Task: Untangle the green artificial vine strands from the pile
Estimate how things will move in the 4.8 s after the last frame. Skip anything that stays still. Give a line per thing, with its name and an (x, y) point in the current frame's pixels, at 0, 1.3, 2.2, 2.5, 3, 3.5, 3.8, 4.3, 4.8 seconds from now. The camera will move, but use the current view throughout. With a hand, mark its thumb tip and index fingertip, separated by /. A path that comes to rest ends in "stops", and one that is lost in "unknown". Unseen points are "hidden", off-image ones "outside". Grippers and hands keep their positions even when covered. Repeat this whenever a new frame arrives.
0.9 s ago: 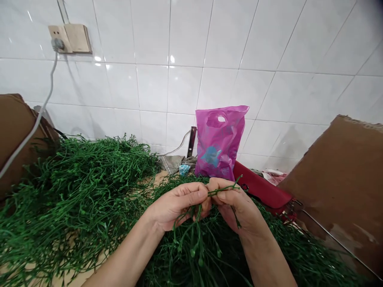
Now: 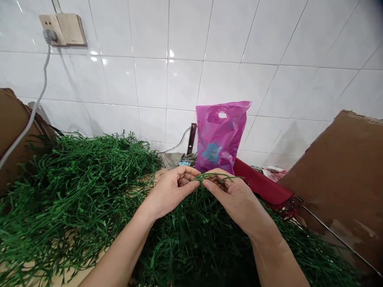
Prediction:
green artificial vine strand: (202, 179) (203, 177) (187, 163) (191, 161) (203, 177) (203, 176) (200, 174) (199, 172) (195, 179)
left hand: (201, 183)/(200, 178) (201, 176)/(197, 186) (189, 160)/(181, 176) (192, 163)/(192, 172) (203, 176)/(200, 177) (198, 172)/(197, 177) (203, 173)/(198, 180) (203, 175)/(197, 182) (202, 171)/(197, 181)
right hand: (203, 179)/(198, 181) (206, 175)/(198, 181) (214, 185)/(216, 206) (231, 182)/(225, 182) (208, 176)/(206, 181) (209, 176)/(207, 179) (203, 182)/(201, 182) (199, 180)/(199, 184) (205, 183)/(204, 190)

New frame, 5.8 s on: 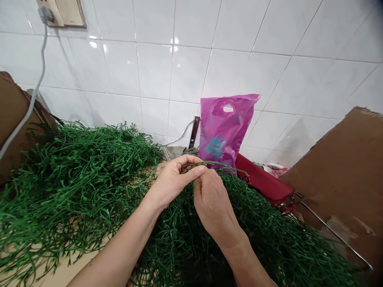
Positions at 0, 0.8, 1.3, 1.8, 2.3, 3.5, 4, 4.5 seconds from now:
green artificial vine strand: (205, 163) (184, 153) (204, 165) (212, 165) (206, 166) (210, 167) (208, 174) (211, 177)
left hand: (206, 167)/(204, 165) (185, 148)/(183, 154) (200, 157)/(206, 161) (208, 178)/(204, 174) (201, 172)/(199, 167) (201, 170)/(196, 179) (204, 175)/(201, 181) (207, 180)/(201, 190)
right hand: (198, 173)/(189, 179) (212, 172)/(208, 179) (203, 170)/(200, 180) (215, 165)/(210, 170) (200, 176)/(199, 174) (210, 170)/(211, 175) (209, 174)/(206, 173) (204, 189)/(206, 192)

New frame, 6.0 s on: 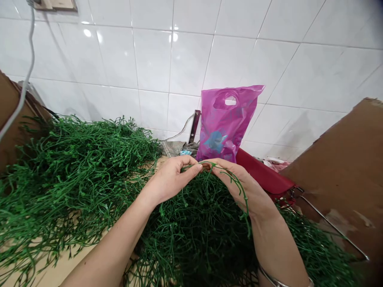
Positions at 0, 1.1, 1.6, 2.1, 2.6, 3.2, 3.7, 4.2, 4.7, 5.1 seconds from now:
green artificial vine strand: (209, 165) (206, 169) (204, 172) (211, 163) (206, 165) (199, 152) (198, 156) (198, 159) (202, 160) (204, 163)
left hand: (202, 166)/(197, 175) (200, 171)/(194, 181) (201, 174)/(195, 182) (207, 166)/(203, 177) (205, 165)/(201, 169) (198, 156)/(190, 160) (196, 159)/(190, 161) (199, 159)/(191, 160) (204, 164)/(199, 162) (201, 169)/(202, 171)
right hand: (209, 168)/(199, 169) (205, 171)/(205, 176) (202, 174)/(201, 177) (220, 163)/(219, 162) (202, 177)/(201, 173) (209, 177)/(219, 185) (204, 178)/(196, 171) (198, 173)/(195, 174) (205, 167)/(203, 172) (207, 167)/(207, 166)

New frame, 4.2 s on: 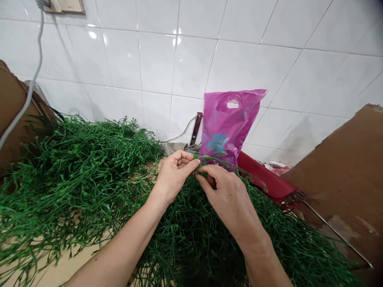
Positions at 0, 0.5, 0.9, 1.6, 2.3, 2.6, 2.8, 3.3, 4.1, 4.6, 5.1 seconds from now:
green artificial vine strand: (201, 161) (205, 162) (207, 165) (206, 158) (209, 161) (211, 165) (211, 166) (209, 166) (196, 163) (202, 169) (192, 174)
left hand: (202, 161)/(194, 162) (207, 166)/(202, 164) (204, 171)/(205, 173) (207, 162)/(199, 169) (212, 167)/(205, 169) (219, 167)/(208, 169) (215, 167)/(207, 170) (204, 165)/(199, 177) (208, 160)/(203, 158) (206, 164)/(206, 163) (204, 153)/(199, 163)
right hand: (201, 175)/(197, 176) (208, 169)/(205, 174) (210, 170)/(210, 168) (208, 169)/(206, 168) (209, 172)/(209, 173) (209, 169)/(209, 173) (208, 172)/(212, 176) (205, 173)/(207, 178) (217, 161)/(211, 162) (207, 162)/(205, 175) (194, 175)/(187, 184)

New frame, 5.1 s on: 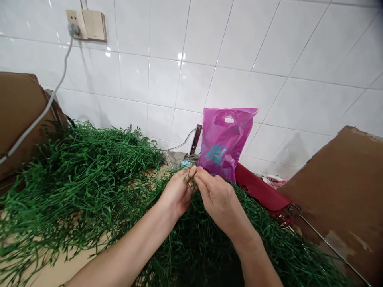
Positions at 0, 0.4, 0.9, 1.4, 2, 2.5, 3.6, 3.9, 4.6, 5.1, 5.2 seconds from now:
green artificial vine strand: (191, 179) (174, 161) (183, 167) (210, 163) (202, 171) (204, 178) (164, 212) (161, 229) (168, 232) (169, 229) (170, 227)
left hand: (202, 160)/(198, 169) (185, 148)/(183, 151) (197, 155)/(193, 160) (216, 172)/(210, 170) (209, 166)/(201, 173) (208, 177)/(203, 175) (175, 205)/(169, 214) (176, 222)/(166, 227) (178, 222)/(175, 228) (177, 225)/(176, 228) (176, 226)/(176, 228)
right hand: (193, 179)/(186, 188) (205, 209)/(203, 218) (200, 177)/(201, 168) (212, 169)/(214, 167) (210, 170)/(208, 171) (206, 176)/(204, 175) (181, 217)/(171, 220) (174, 232)/(172, 240) (181, 231)/(184, 233) (182, 231)/(185, 238) (183, 226)/(185, 231)

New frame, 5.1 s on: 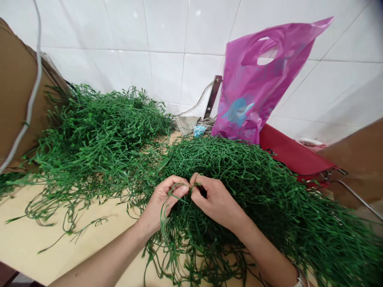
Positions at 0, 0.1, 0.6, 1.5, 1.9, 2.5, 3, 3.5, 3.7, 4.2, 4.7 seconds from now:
green artificial vine strand: (180, 189) (180, 187) (172, 185) (178, 191) (179, 191) (165, 185) (159, 178) (180, 182) (182, 185) (176, 178) (173, 191)
left hand: (188, 186)/(187, 188) (187, 186)/(187, 188) (183, 179)/(181, 183) (188, 184)/(187, 188) (191, 185)/(189, 189) (174, 172)/(175, 175) (160, 164)/(161, 167) (176, 184)/(187, 179) (179, 182)/(182, 178) (173, 170)/(171, 174) (188, 186)/(182, 186)
right hand: (193, 191)/(196, 197) (194, 186)/(196, 191) (196, 186)/(192, 175) (195, 188)/(200, 189) (196, 188)/(202, 188) (197, 185)/(200, 183) (196, 196)/(182, 174) (192, 186)/(190, 201) (190, 185)/(189, 198) (208, 175)/(210, 188) (188, 195)/(179, 185)

